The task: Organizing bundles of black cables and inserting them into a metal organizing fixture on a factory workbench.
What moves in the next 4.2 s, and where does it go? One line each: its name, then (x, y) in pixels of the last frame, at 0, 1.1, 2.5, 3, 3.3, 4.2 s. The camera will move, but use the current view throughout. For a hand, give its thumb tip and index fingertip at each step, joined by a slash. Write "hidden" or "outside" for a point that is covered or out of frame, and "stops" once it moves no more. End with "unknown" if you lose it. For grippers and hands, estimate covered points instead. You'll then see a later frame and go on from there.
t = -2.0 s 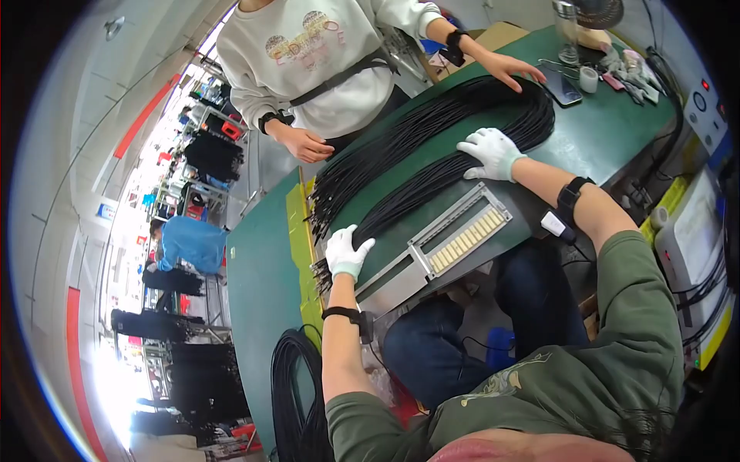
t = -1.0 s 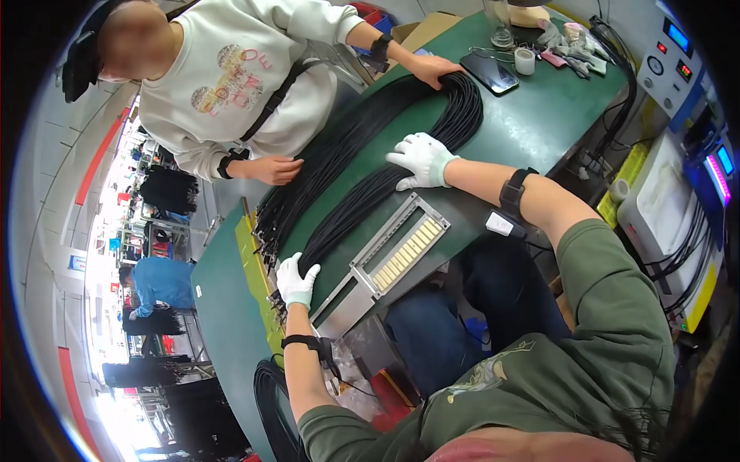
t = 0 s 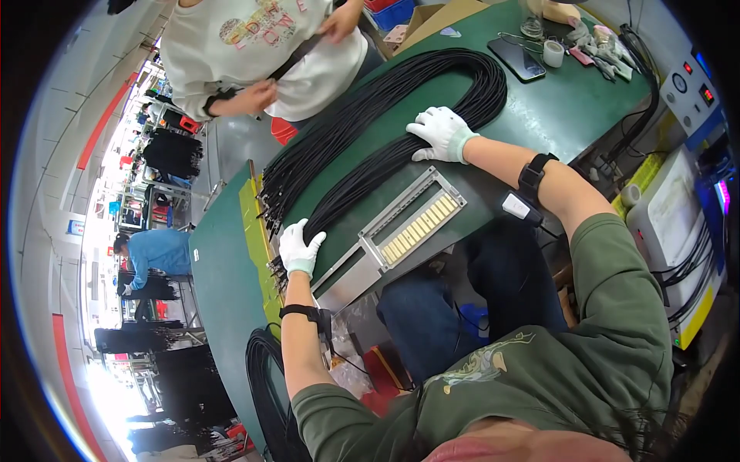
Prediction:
large U-shaped bundle of black cables: (395, 155) (400, 157) (410, 144) (406, 143) (401, 140) (378, 140)
right hand: (416, 158)/(413, 128) (436, 155)/(428, 131) (447, 154)/(438, 112) (449, 151)/(441, 110) (445, 146)/(444, 111) (389, 230)/(383, 211)

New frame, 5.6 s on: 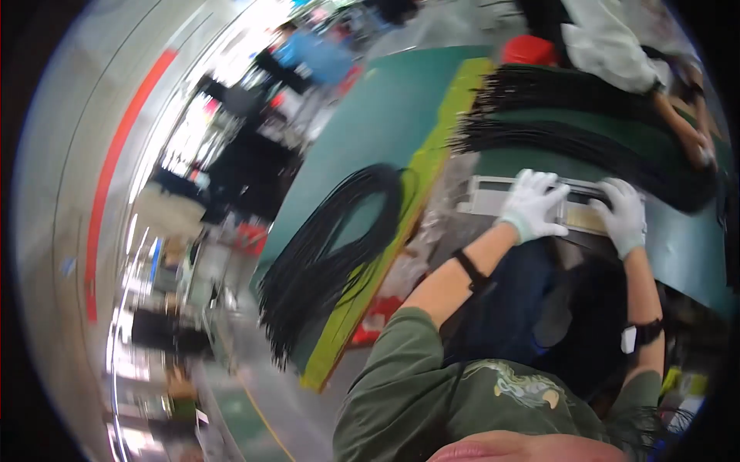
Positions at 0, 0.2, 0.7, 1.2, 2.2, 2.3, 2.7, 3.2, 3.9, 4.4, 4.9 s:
right hand: (597, 204)/(602, 184) (593, 204)/(599, 177) (597, 201)/(602, 177) (599, 201)/(603, 176) (601, 201)/(604, 177) (601, 201)/(604, 177) (601, 201)/(604, 177) (602, 200)/(605, 176) (603, 200)/(605, 177) (600, 204)/(603, 180) (579, 203)/(588, 184)

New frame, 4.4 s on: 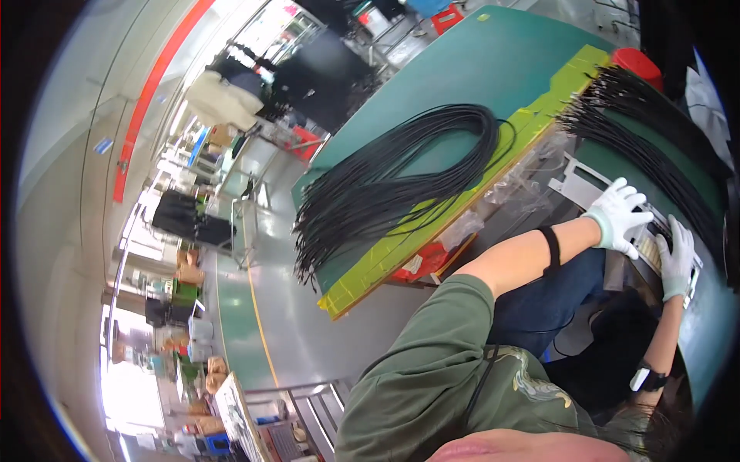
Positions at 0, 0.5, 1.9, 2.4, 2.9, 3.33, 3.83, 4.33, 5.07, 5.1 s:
left hand: (632, 263)/(649, 218) (619, 244)/(637, 204) stops
right hand: (661, 236)/(671, 215) (647, 225)/(660, 212) (641, 225)/(655, 210) unknown

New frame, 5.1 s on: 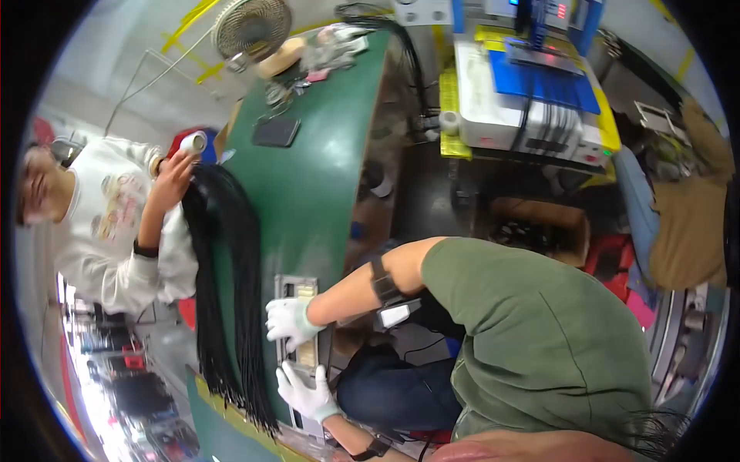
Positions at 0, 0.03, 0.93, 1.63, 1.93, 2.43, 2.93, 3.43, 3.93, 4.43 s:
right hand: (293, 346)/(280, 334) (292, 347)/(279, 334) (293, 348)/(282, 333) (292, 348)/(283, 332) (295, 347)/(282, 333) (293, 346)/(275, 333) (298, 333)/(283, 323) stops

